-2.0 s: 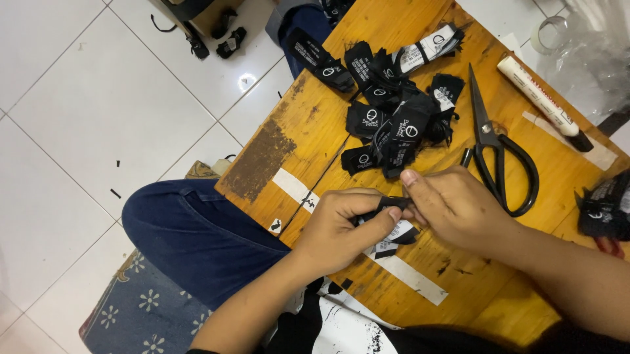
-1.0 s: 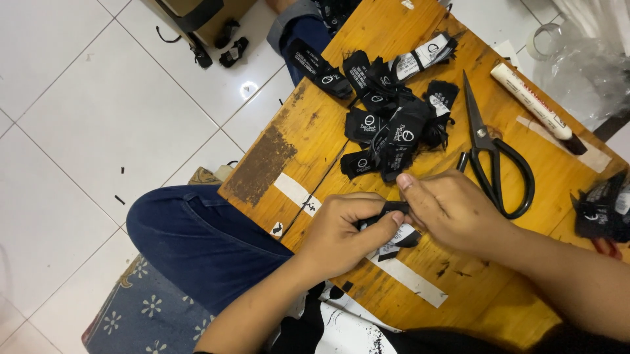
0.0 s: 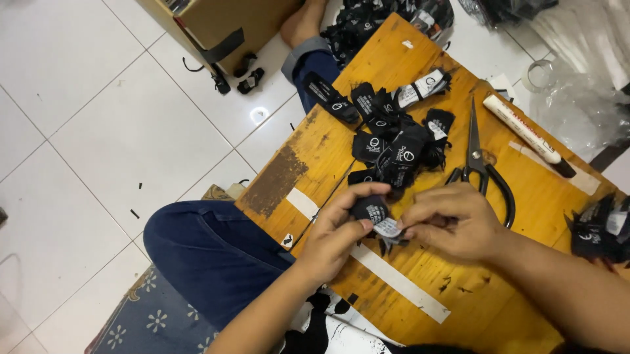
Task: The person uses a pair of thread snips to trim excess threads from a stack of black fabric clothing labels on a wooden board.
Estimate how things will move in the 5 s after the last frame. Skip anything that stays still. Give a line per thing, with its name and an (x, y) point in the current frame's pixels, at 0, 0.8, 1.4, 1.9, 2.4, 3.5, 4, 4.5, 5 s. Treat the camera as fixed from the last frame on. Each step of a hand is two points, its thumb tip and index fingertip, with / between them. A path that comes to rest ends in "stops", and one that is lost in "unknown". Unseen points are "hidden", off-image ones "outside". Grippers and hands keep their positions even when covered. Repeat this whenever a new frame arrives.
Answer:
stack of black and white fabric labels: (379, 220) (386, 217) (390, 218) (391, 228) (386, 236) (379, 234) (379, 235) stops
small dark thread snips: (441, 220) (446, 200) (450, 205) (446, 208) (435, 208) (400, 215) stops
left hand: (371, 222)/(383, 185) (387, 226)/(379, 174) (377, 206)/(387, 180) (402, 234)/(408, 217) (397, 231)/(398, 223) (393, 221)/(393, 221) (394, 223)/(394, 223) (397, 225)/(397, 225) (398, 226)/(400, 227)
right hand: (399, 232)/(397, 228) (400, 213)/(408, 203) (402, 213)/(410, 206) (400, 221)/(404, 214) (455, 194)/(398, 209) (402, 188)/(418, 234) (400, 189)/(418, 235) (400, 192)/(419, 239) (399, 195)/(418, 240)

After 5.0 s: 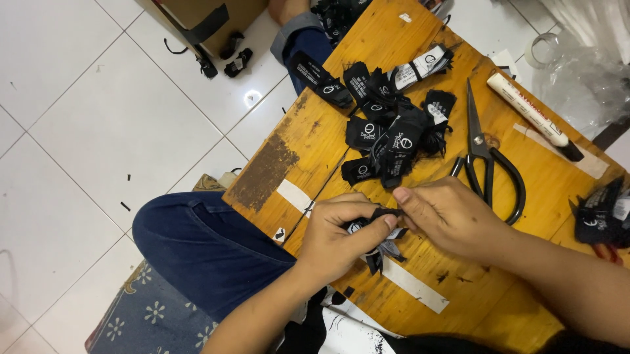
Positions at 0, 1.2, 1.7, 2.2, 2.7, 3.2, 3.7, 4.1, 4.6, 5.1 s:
stack of black and white fabric labels: (379, 234) (382, 237) (383, 236) (383, 238) (383, 239) (383, 242) (383, 242) (384, 241) (389, 219) (379, 214)
small dark thread snips: (397, 212) (399, 213) (400, 214) (399, 216) (399, 217) (399, 219) (399, 218) (400, 218) (439, 189) (444, 227)
left hand: (395, 221)/(397, 222) (399, 222)/(398, 225) (399, 224)/(401, 222) (398, 226)/(398, 231) (399, 225)/(398, 230) (398, 227)/(402, 230) (400, 228)/(404, 230) (401, 228)/(402, 232) (385, 218)/(397, 199) (378, 211)/(369, 155)
right hand: (395, 187)/(416, 234) (396, 187)/(414, 233) (395, 189)/(415, 237) (394, 189)/(420, 237) (396, 187)/(425, 232) (393, 192)/(424, 235) (395, 189)/(427, 233) (394, 188)/(426, 232) (398, 219)/(400, 195) (392, 244)/(393, 241)

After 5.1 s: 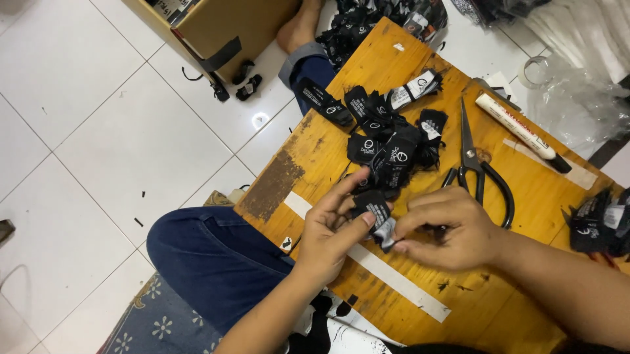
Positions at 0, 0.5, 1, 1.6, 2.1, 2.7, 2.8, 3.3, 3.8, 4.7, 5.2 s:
stack of black and white fabric labels: (377, 218) (389, 233) (386, 233) (380, 236) (384, 243) (384, 239) (385, 238) (388, 241) (378, 236) (382, 239) (382, 240)
small dark thread snips: (436, 229) (440, 206) (444, 211) (444, 205) (435, 208) (439, 205) (440, 204) (438, 204) (425, 210) (399, 221) (398, 221)
left hand: (376, 216)/(367, 166) (392, 228)/(384, 206) (376, 219)/(389, 217) (390, 232)/(396, 229) (397, 237)/(402, 234) (395, 232)/(397, 231) (395, 234)/(397, 233) (402, 237)/(402, 235) (390, 227)/(392, 226) (397, 230)/(398, 233) (397, 230)/(400, 234)
right hand: (390, 246)/(390, 243) (394, 226)/(400, 210) (393, 224)/(398, 218) (403, 210)/(402, 212) (391, 225)/(391, 218) (398, 221)/(399, 217) (397, 217)/(398, 215) (398, 216)/(394, 213) (424, 192)/(405, 229) (400, 196)/(424, 234) (399, 197)/(419, 237)

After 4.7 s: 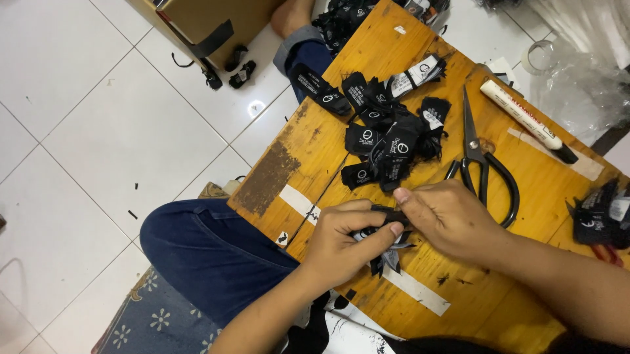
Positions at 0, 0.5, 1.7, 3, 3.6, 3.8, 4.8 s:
stack of black and white fabric labels: (382, 236) (382, 237) (333, 230) (334, 223) (336, 223) stops
small dark thread snips: (400, 216) (399, 216) (371, 220) stops
left hand: (398, 226)/(400, 230) (398, 226)/(401, 231) (350, 219)/(353, 223) (353, 214)/(353, 221) (354, 214)/(358, 218) stops
right hand: (401, 190)/(426, 229) (401, 191)/(421, 232) (377, 220)/(379, 244) (374, 213)/(388, 244) (374, 213)/(386, 245) (375, 214)/(385, 245) (380, 206)/(385, 242)

